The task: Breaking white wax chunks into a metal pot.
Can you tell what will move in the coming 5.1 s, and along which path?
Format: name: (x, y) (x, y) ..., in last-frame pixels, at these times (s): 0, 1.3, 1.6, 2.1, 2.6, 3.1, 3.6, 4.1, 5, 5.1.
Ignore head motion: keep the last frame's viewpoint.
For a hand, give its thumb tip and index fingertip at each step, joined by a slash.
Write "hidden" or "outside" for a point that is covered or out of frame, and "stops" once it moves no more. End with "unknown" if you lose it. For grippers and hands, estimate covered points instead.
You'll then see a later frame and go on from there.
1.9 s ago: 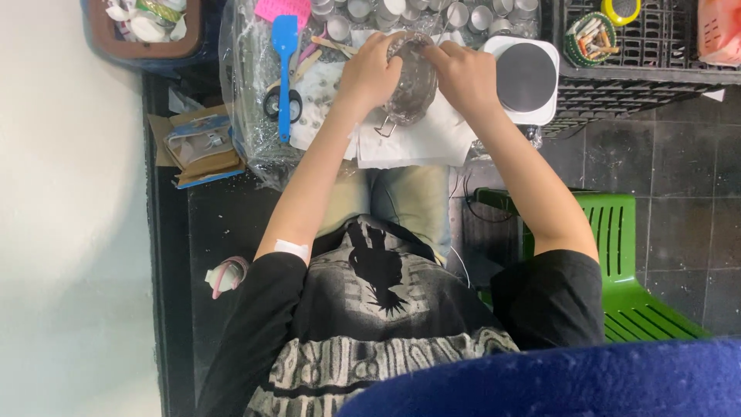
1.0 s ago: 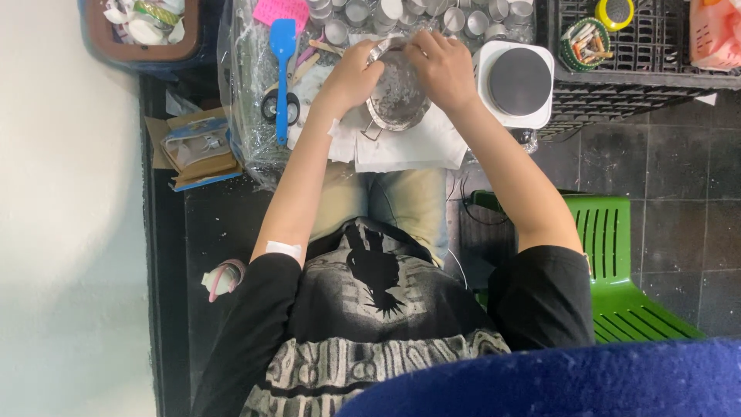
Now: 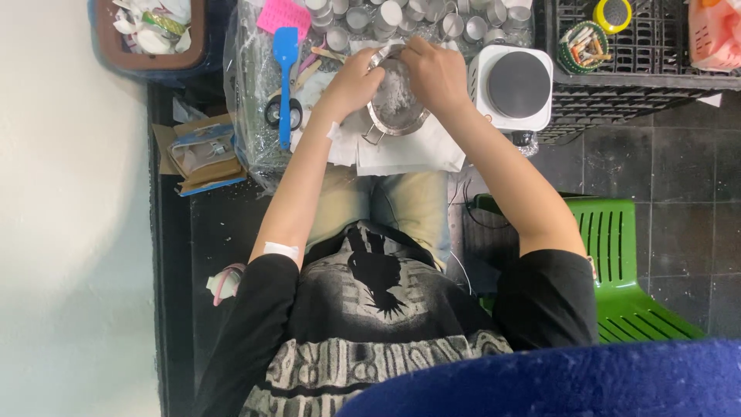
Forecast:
metal mesh strainer: (397, 90) (403, 93) (405, 95) (411, 97) (410, 99) (412, 99) (409, 98) (413, 101) (407, 100) (407, 100)
thin pink stick: hidden hidden (424, 81) hidden hidden hidden (427, 94) (423, 105) (433, 96) (430, 99)
left hand: (377, 70)/(382, 48) (395, 72)/(401, 52) (396, 75)/(401, 53) (400, 78)/(405, 54) (402, 81)/(408, 55) (406, 82)/(412, 58) (400, 86)/(405, 59) (402, 86)/(414, 60) (388, 87)/(399, 58) (388, 87)/(399, 58)
right hand: (409, 61)/(405, 60) (430, 88)/(426, 87) (435, 90)/(433, 89) (431, 89)/(435, 87) (436, 93)/(431, 91) (434, 106)/(435, 106) (437, 109)/(429, 104) (431, 114)/(427, 112) (421, 96)/(434, 92) (414, 102)/(436, 98)

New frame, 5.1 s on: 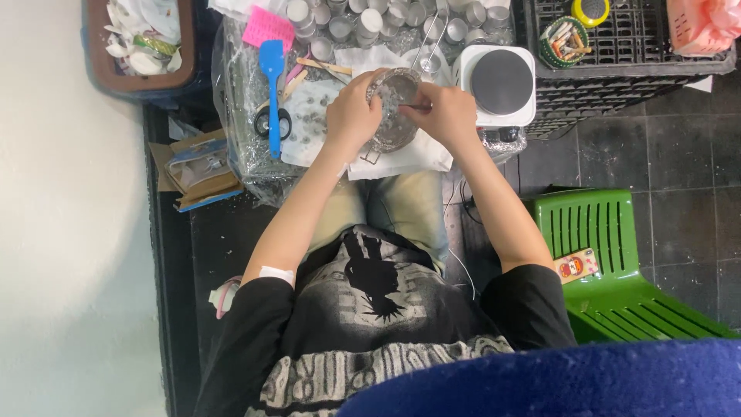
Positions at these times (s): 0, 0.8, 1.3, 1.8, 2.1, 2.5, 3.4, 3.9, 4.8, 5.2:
left hand: (373, 98)/(382, 69) (369, 95)/(374, 69) (361, 95)/(366, 76) (369, 95)/(371, 73) (363, 92)/(366, 71) (359, 92)/(365, 70) (366, 91)/(371, 69) (361, 95)/(366, 77) (359, 93)/(362, 74) (360, 91)/(362, 72)
right hand: (401, 110)/(422, 105) (397, 87)/(402, 86) (389, 87)/(393, 86) (388, 93)/(394, 93) (399, 85)/(403, 87) (382, 86)/(386, 88) (378, 96)/(379, 96) (381, 88)/(384, 88) (375, 93)/(375, 92) (380, 83)/(380, 85)

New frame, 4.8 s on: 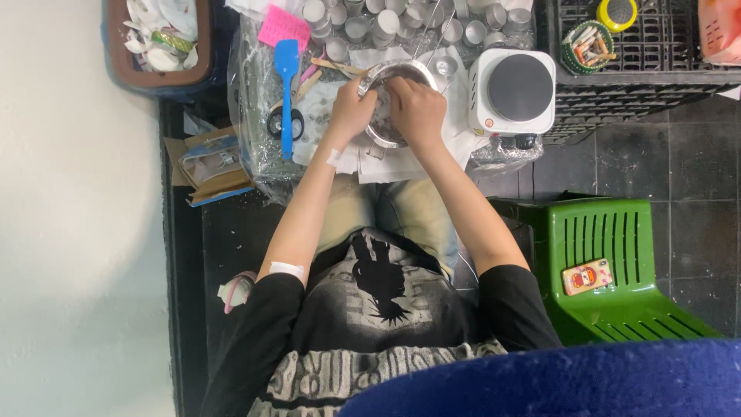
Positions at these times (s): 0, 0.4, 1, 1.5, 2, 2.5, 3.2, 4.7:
metal mesh strainer: (396, 103) (399, 97) (395, 93) (390, 92) stops
left hand: (373, 89)/(377, 70) (374, 88)/(377, 68) (374, 85)/(374, 62) (369, 86)/(368, 63) (369, 88)/(368, 60) (366, 87)/(367, 67) (366, 89)/(365, 64) (366, 90)/(365, 60)
right hand: (389, 90)/(389, 88) (394, 79)/(394, 81) (398, 75)/(402, 79) (401, 76)/(404, 76) (394, 72)/(398, 75) (387, 78)/(389, 74) (394, 69)/(399, 73) (384, 73)/(388, 76)

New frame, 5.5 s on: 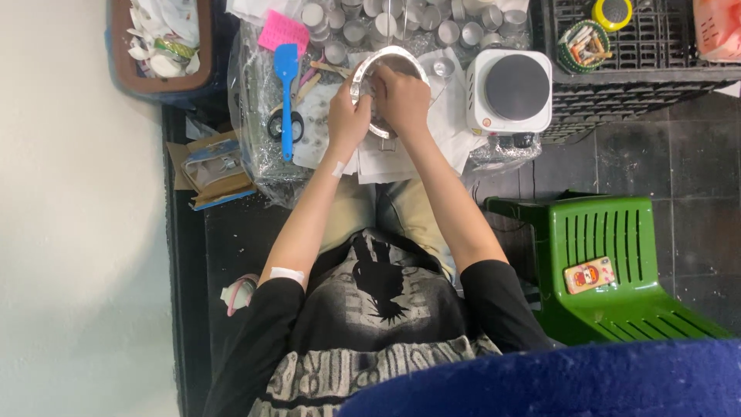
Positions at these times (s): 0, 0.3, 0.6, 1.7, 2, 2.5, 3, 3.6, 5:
metal mesh strainer: (389, 91) (390, 96) (386, 98) (398, 97) (399, 101) stops
left hand: (364, 96)/(361, 65) (365, 100)/(363, 68) (364, 102)/(360, 68) (376, 93)/(375, 66) (381, 90)/(381, 62) (380, 88)/(383, 58) (381, 88)/(389, 54) (380, 94)/(386, 61) (397, 71)/(392, 63)
right hand: (379, 81)/(380, 79) (388, 80)/(390, 75) (400, 80)/(403, 78) (396, 91)/(397, 93) (411, 79)/(411, 76) (412, 84)/(415, 83) (409, 88)/(413, 88) (414, 86)/(415, 86) (410, 80)/(411, 82)

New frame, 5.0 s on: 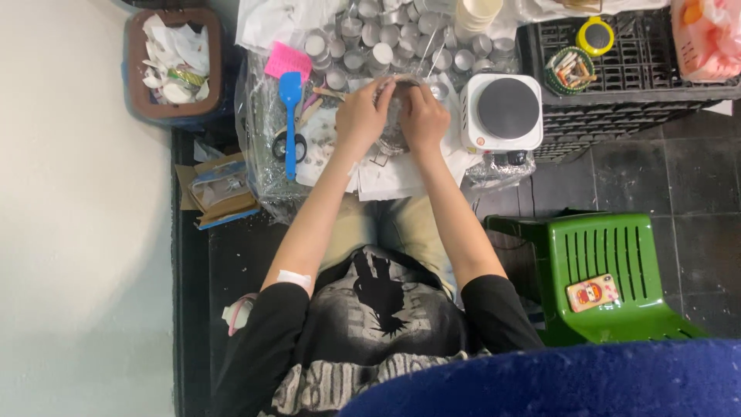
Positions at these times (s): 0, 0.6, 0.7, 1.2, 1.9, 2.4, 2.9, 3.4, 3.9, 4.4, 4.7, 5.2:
metal mesh strainer: (399, 114) (379, 107) (380, 108) (381, 105) (385, 111) (388, 112) (392, 102) (393, 106) (391, 101) stops
left hand: (394, 85)/(389, 78) (347, 79)/(354, 98) (347, 80)/(353, 98) (339, 82)/(350, 100) (349, 82)/(359, 88) (355, 77)/(361, 93) (357, 69)/(361, 71) (363, 83)/(366, 80) (361, 82)/(365, 78) (357, 81)/(362, 77) (358, 81)/(363, 84) (356, 85)/(359, 78)
right hand: (406, 93)/(408, 95) (378, 94)/(379, 91) (381, 94)/(381, 92) (362, 107)/(360, 106) (365, 109)/(362, 108) (376, 102)/(371, 95) (371, 105)/(368, 97) (383, 92)/(383, 87) (385, 87)/(385, 82) (375, 87)/(373, 80) (369, 92)/(370, 87) (375, 107)/(370, 101)

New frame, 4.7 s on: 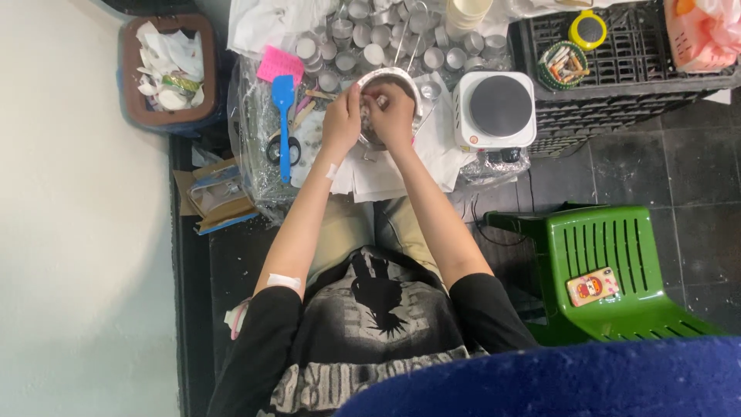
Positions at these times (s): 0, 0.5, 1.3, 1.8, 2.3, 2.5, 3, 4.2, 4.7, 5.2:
left hand: (354, 86)/(360, 88) (352, 91)/(356, 83) (360, 93)/(364, 76) (362, 89)/(366, 77) (365, 89)/(368, 77) (366, 89)/(369, 76) (371, 85)/(371, 74) (374, 82)/(372, 76) (377, 81)/(377, 73) (369, 86)/(368, 79)
right hand: (366, 97)/(367, 91) (373, 111)/(367, 106) (396, 101)/(380, 85) (394, 94)/(388, 86) (398, 90)/(397, 85) (402, 94)/(399, 94) (408, 88)/(405, 85) (407, 84)/(406, 80) (408, 93)/(407, 89) (409, 89)/(411, 87)

